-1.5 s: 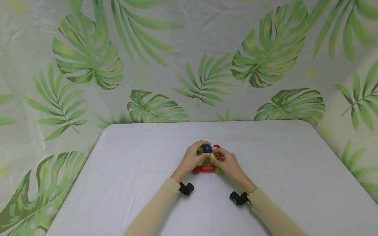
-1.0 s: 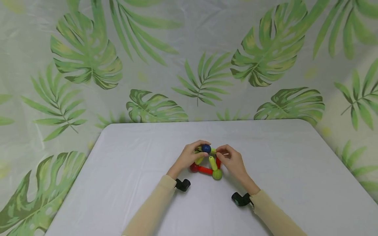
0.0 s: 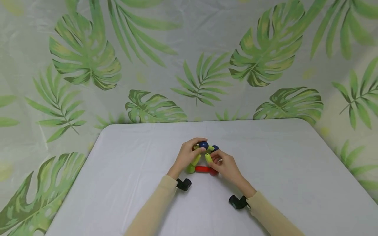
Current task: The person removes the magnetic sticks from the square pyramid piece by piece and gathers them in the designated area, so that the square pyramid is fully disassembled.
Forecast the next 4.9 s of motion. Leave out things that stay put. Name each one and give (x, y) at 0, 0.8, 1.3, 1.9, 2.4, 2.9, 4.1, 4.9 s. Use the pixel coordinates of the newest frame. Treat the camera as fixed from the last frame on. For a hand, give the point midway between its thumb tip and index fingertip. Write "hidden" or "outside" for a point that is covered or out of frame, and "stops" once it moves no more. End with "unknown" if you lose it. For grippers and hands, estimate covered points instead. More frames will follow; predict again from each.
dark blue magnetic ball: (203, 146) (208, 148) (205, 148) (206, 149) (195, 134) stops
dark blue magnetic ball: (215, 149) (215, 169) (212, 172) stops
green magnetic ball: (191, 169) hidden hidden hidden (191, 151) stops
red magnetic ball: (213, 172) (192, 171) stops
yellow-green magnetic stick: (196, 160) hidden hidden hidden (196, 151) (196, 151) (196, 144) (168, 137)
yellow-green magnetic stick: (209, 159) (196, 162) stops
yellow-green magnetic stick: (211, 149) (211, 157) (209, 160) (211, 163) stops
red magnetic stick: (202, 169) (190, 166) hidden hidden (190, 160) stops
left hand: (209, 145) (209, 146) (209, 146) (210, 147) (199, 133) (199, 131) (201, 144) (172, 137)
right hand: (212, 160) (214, 158) (213, 160) (212, 151) stops

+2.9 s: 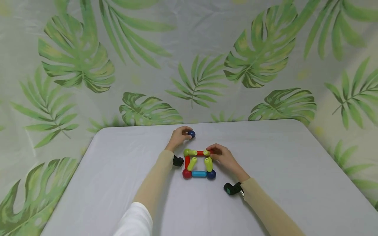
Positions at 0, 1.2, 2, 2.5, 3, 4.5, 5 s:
yellow-green magnetic stick: (193, 153) (192, 146) (163, 140) stops
yellow-green magnetic stick: (206, 153) (206, 153) (206, 153) (206, 153) (200, 151) (162, 143) (162, 143)
yellow-green magnetic stick: (192, 164) (192, 164) (192, 164) (192, 164) (192, 164) (189, 165) (165, 148)
left hand: (195, 133) (197, 147) (167, 139) (206, 150) (200, 150) (193, 161) (168, 147)

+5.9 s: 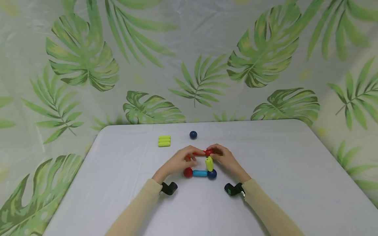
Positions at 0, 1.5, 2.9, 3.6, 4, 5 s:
green magnetic ball: (189, 152) (189, 152) (183, 135) stops
yellow-green magnetic stick: (209, 164) (167, 147) (164, 147) stops
red magnetic stick: (199, 153) (199, 153) (199, 153) (199, 153) (200, 153) (165, 150)
left hand: (202, 157) (173, 146) (187, 134) (196, 145) (201, 152) (175, 150)

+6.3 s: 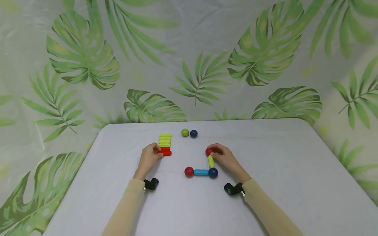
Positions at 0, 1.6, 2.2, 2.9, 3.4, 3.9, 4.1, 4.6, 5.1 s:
dark blue magnetic ball: (213, 173) (213, 173) (213, 173) (193, 168) (190, 164) (190, 145) (190, 141) stops
red magnetic ball: (209, 152) (209, 152) (209, 152) (213, 156) (212, 160) stops
red magnetic ball: (189, 172) (191, 140) (203, 145) stops
yellow-green magnetic stick: (211, 162) (211, 162) (211, 162) (203, 163) (201, 163) (202, 164) (202, 164) (204, 163) (196, 162)
light blue magnetic stick: (201, 172) (201, 172) (199, 172) (164, 157) stops
left hand: (165, 152) (196, 145) (202, 170) (166, 157) (198, 163) (195, 144) (195, 140) (206, 160) (199, 162)
right hand: (212, 150) (212, 150) (212, 150) (212, 155) (213, 158) stops

